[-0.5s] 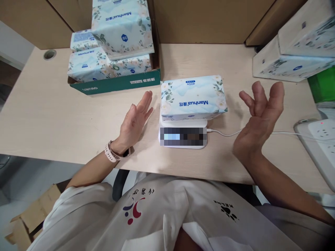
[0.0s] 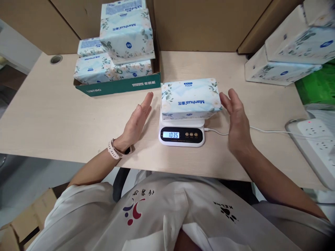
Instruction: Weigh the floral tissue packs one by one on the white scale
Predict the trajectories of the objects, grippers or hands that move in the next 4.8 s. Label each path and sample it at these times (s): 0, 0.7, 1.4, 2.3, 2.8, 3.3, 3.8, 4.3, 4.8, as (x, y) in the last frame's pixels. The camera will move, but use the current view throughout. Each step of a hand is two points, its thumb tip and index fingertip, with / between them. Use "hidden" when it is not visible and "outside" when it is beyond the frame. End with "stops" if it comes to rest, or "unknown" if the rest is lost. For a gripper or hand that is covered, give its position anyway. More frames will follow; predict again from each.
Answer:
floral tissue pack: (191, 98) (183, 101) (74, 51) (78, 48) stops
floral tissue pack: (322, 13) (322, 13) (322, 13) outside (192, 95) (187, 98) stops
left hand: (137, 103)/(154, 90) (159, 116)/(158, 86) (42, 45)/(40, 40) unknown
right hand: (236, 110)/(230, 88) (204, 113)/(200, 89) (102, 101)/(82, 53) unknown

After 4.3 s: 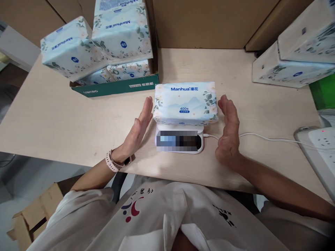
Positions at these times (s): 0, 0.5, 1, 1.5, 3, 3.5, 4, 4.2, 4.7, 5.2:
floral tissue pack: (309, 33) (309, 33) (309, 33) (309, 33) (309, 33) (313, 23) (317, 13) (208, 82) (187, 101) (187, 101)
right hand: (220, 142)/(231, 104) (219, 142)/(231, 106) (216, 142)/(229, 106) (220, 136)/(235, 96) outside unknown

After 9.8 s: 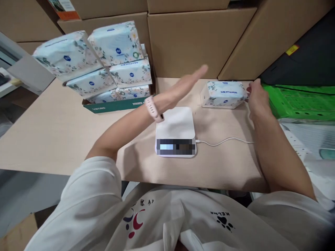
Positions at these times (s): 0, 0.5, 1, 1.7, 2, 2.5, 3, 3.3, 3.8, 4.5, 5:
floral tissue pack: (233, 89) (213, 88) (181, 115) (181, 115) (181, 115) (181, 115) (181, 115) (181, 115) (181, 115) (181, 116) (178, 108)
left hand: (201, 70)/(204, 72) (198, 77)/(211, 85) (149, 111)/(162, 108) (133, 109)/(154, 110) (133, 110)/(155, 110) (136, 114)/(157, 112) (140, 117)/(159, 113) (143, 119)/(159, 113) (145, 121)/(159, 112) (149, 130)/(154, 111) (160, 131)/(159, 100)

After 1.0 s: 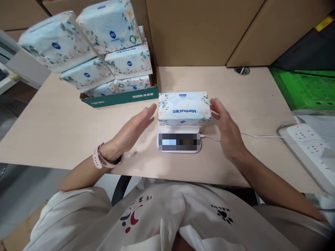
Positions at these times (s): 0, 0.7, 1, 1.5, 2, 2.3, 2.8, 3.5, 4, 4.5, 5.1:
floral tissue pack: (184, 108) (185, 108) (185, 108) (185, 108) (185, 108) (185, 108) (185, 108) (184, 109) (182, 100) outside (90, 93)
left hand: (149, 104)/(164, 101) (131, 102)/(155, 102) (132, 103)/(156, 103) (135, 108)/(158, 105) (139, 112)/(160, 106) (143, 113)/(161, 106) (145, 116)/(160, 105) (150, 125)/(155, 104) (161, 126)/(160, 92) outside (65, 91)/(75, 83)
right hand: (217, 118)/(213, 98) (253, 121)/(232, 101) (250, 121)/(229, 101) (238, 122)/(218, 104) (226, 124)/(212, 105) (221, 125)/(210, 105) (220, 125)/(211, 104) (217, 125)/(211, 104) (199, 127)/(193, 98) outside (107, 106)/(111, 74)

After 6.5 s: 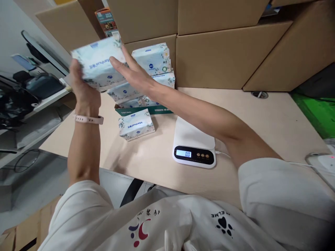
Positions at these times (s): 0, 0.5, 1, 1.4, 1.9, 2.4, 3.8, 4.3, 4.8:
floral tissue pack: (99, 63) (192, 118) (196, 124) (196, 124) (196, 124) (196, 124) (298, 113) (293, 119) (293, 119)
left hand: (76, 57)/(91, 48) (174, 111)/(175, 98) (159, 113)/(165, 106) (160, 113)/(170, 108) (162, 115)/(171, 109) (162, 116)/(170, 109) unknown
right hand: (106, 44)/(119, 40) (214, 139)/(216, 115) (240, 141)/(242, 119) (246, 148)/(244, 123) (247, 150)/(240, 123) (219, 151)/(227, 121) (330, 102)/outside (259, 111)/(256, 101) unknown

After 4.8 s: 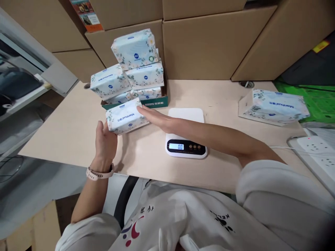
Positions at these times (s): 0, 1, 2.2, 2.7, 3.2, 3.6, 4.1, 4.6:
floral tissue pack: (274, 107) (274, 107) (274, 107) (274, 107) (278, 98) (278, 92) stops
floral tissue pack: (127, 116) (190, 114) (190, 114) (228, 95) (237, 94) (234, 88) stops
floral tissue pack: (145, 75) (145, 75) (145, 75) (145, 75) (145, 75) (145, 75) (142, 76) (137, 77)
left hand: (96, 118)/(118, 108) (144, 109)/(155, 101) (152, 116)/(158, 103) (219, 105)/(212, 74) (241, 103)/(229, 79) (222, 71)/(217, 51) (126, 54)/(125, 57) (151, 60)/(147, 63)

